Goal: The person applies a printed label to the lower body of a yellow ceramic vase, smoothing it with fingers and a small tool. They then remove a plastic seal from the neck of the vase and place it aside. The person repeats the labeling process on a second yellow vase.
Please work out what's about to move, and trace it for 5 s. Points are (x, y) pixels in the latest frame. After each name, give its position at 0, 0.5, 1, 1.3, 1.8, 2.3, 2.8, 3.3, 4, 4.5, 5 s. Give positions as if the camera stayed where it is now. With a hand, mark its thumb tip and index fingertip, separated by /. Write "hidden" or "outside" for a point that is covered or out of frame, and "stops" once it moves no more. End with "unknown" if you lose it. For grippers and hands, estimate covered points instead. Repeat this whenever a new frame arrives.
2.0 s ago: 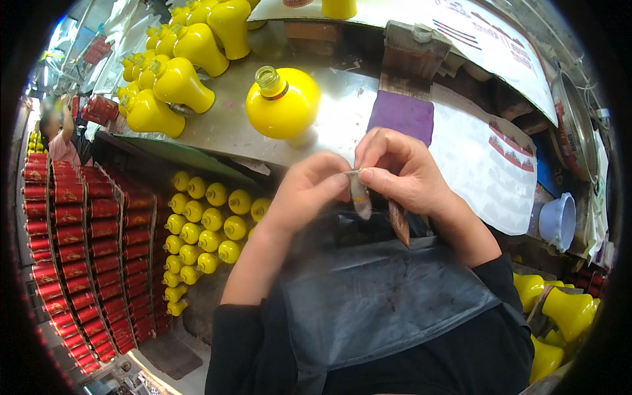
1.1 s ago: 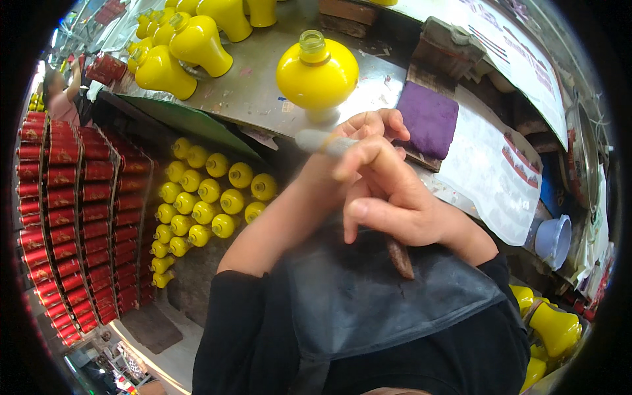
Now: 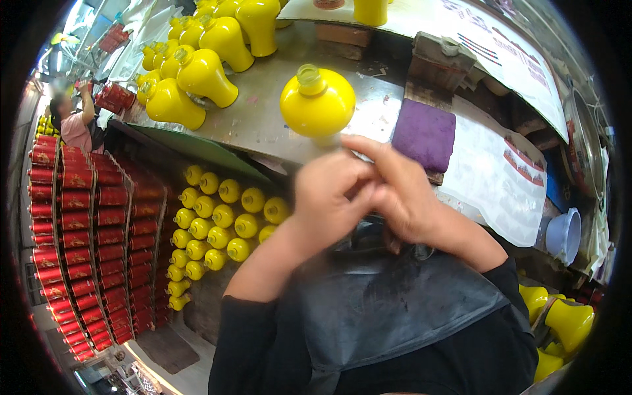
yellow ceramic vase with neck band: (318, 103) (326, 98) (322, 106) (328, 101) (331, 101) (322, 106) (327, 102) (328, 105) (328, 108) (337, 102) (251, 150)
brown scraper tool: (393, 242) (384, 201) (374, 165) hidden hidden hidden hidden (376, 161) (390, 151) (415, 153) (442, 150)
left hand: (373, 179)/(370, 174) (319, 80)/(306, 64) (320, 91)/(309, 79) (320, 93)/(309, 80) (328, 90)/(317, 80) (318, 97)/(306, 85) (321, 96)/(305, 84) (327, 95)/(317, 84) (328, 111)/(304, 75) (337, 100)/(329, 76) (220, 139)/(220, 139)
right hand: (368, 182)/(358, 135) (337, 141)/(319, 125) (350, 129)/(340, 106) (341, 148)/(329, 136) (355, 133)/(342, 121) (351, 124)/(340, 111) (353, 139)/(335, 127) (357, 121)/(350, 105) (361, 97)/(349, 81) (387, 91)/(377, 83) (410, 79)/(399, 80)

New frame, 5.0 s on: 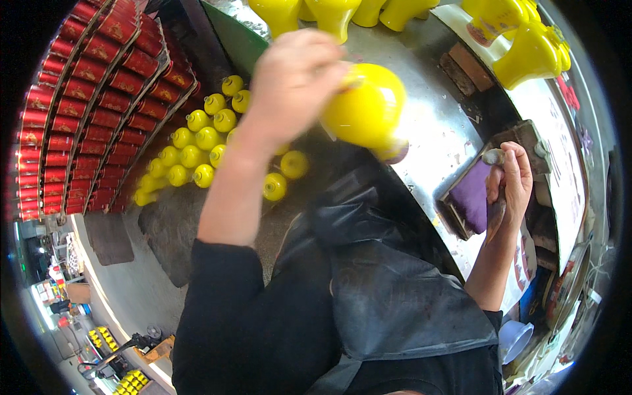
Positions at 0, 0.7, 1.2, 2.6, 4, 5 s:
yellow ceramic vase with neck band: (363, 105) (240, 212) (251, 205) hidden hidden hidden
yellow ceramic vase: (528, 57) (528, 57) (528, 57) (521, 54) (502, 171) (505, 171)
brown scraper tool: (495, 217) (485, 174) (450, 204) (464, 257) (488, 230) (490, 228)
left hand: (342, 72)/(337, 72) (230, 211)/(227, 214) (248, 207)/(248, 210) (547, 41)/(543, 24) (509, 183)/(504, 143) (507, 181)/(499, 136)
right hand: (510, 150)/(501, 143) (481, 95)/(452, 106) (453, 128)/(421, 151) (475, 216)/(472, 211) (502, 202)/(534, 192) (497, 200)/(526, 189)

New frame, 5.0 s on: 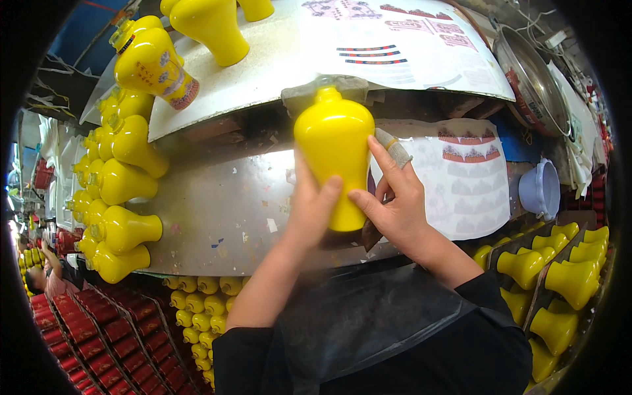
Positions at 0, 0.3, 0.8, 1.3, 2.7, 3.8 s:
yellow ceramic vase: (336, 153) (328, 152) (325, 149) (322, 147) (337, 153) (337, 153)
brown scraper tool: (372, 232) (376, 238) (445, 232) (463, 198) (462, 239) (428, 249)
red patterned label strip: (470, 155) (470, 155) (470, 155) (465, 154) (442, 205) (383, 219)
left hand: (338, 174)/(296, 134) (324, 174)/(284, 139) (325, 177)/(299, 136) (324, 172)/(297, 133) (425, 195)/(423, 188) (314, 223)/(320, 203)
right hand: (355, 194)/(368, 141) (360, 193)/(368, 147) (449, 194)/(450, 184) (476, 166)/(473, 157) (440, 191)/(437, 194) (414, 195)/(404, 194)

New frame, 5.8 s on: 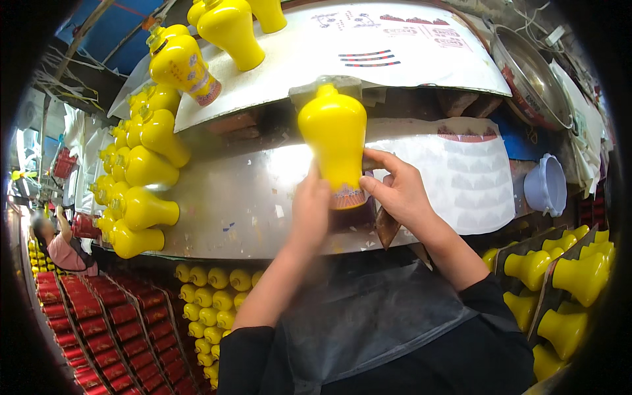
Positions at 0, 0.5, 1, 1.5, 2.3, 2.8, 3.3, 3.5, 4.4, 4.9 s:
brown scraper tool: (387, 227) (384, 234) (392, 231) (386, 233) (388, 233) (386, 226) (397, 214) (390, 222) hidden hidden
left hand: (327, 182)/(324, 152) (336, 186)/(323, 151) (321, 182)/(312, 153) (337, 182)/(317, 154) (330, 183)/(311, 151) (344, 195)/(316, 156) (349, 195)/(315, 157) (350, 197)/(318, 158) (331, 188)/(314, 156) (335, 186)/(316, 155)
right hand: (367, 180)/(364, 153) (359, 192)/(363, 154) (365, 181)/(365, 152) (355, 187)/(362, 147) (356, 187)/(364, 147) (349, 182)/(367, 136) (366, 166)/(368, 142) (363, 180)/(369, 141) (377, 212)/(366, 185) (372, 218)/(366, 187)

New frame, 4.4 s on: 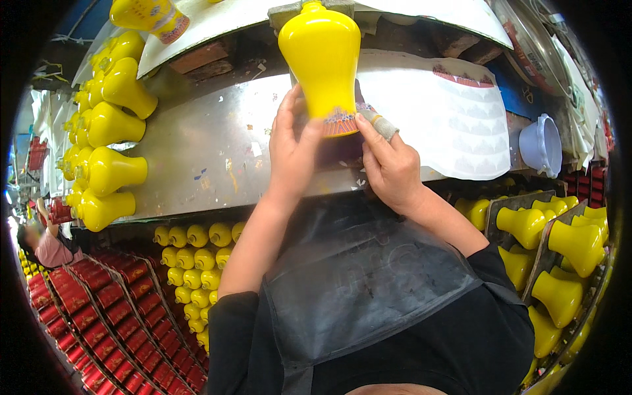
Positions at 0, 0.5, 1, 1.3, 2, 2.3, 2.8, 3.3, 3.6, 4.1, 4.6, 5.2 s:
brown scraper tool: hidden hidden (383, 119) (354, 96) (360, 107) (368, 127) (379, 157) (374, 167) (374, 168) (374, 168) (367, 169) (373, 162)
red patterned label strip: (340, 123) (340, 122) (340, 124) (341, 124) (339, 126) (337, 122) (321, 126) (321, 125) (327, 124) (328, 124) (337, 126) (335, 124)
left hand: (317, 118)/(296, 85) (323, 115)/(299, 83) (327, 127)/(299, 84) (328, 127)/(298, 83) (318, 107)/(293, 79) (297, 104)/(300, 80) (291, 116)/(289, 89) (301, 124)/(302, 121) (303, 118)/(302, 116) (301, 119)/(288, 99) (326, 121)/(305, 96) (320, 117)/(304, 91)
right hand: (369, 148)/(358, 115) (364, 154)/(358, 118) (384, 109)/(379, 89) (360, 108)/(353, 87) (372, 110)/(372, 87) (354, 160)/(336, 156) (349, 110)/(349, 85) (348, 117)/(354, 86) (348, 117)/(355, 85) (350, 117)/(356, 87) (342, 119)/(350, 87) (349, 110)/(352, 80)

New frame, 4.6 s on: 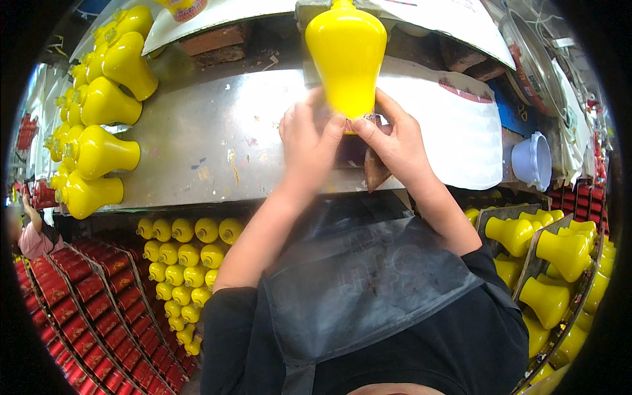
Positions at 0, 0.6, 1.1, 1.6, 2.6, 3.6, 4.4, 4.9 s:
brown scraper tool: (375, 170) (383, 164) (404, 140) (355, 124) (382, 166) (382, 167) (389, 164) (385, 101)
left hand: (339, 119)/(317, 92) (334, 115)/(317, 88) (352, 127)/(316, 87) (336, 136)/(314, 91) (332, 115)/(315, 88) (341, 115)/(318, 81) (328, 117)/(312, 90) (332, 125)/(314, 90)
right hand: (357, 119)/(364, 88) (367, 110)/(368, 82) (408, 91)/(381, 95) (372, 127)/(366, 102) (354, 118)/(363, 95) (347, 120)/(363, 91) (364, 116)/(364, 87) (388, 99)/(387, 79)

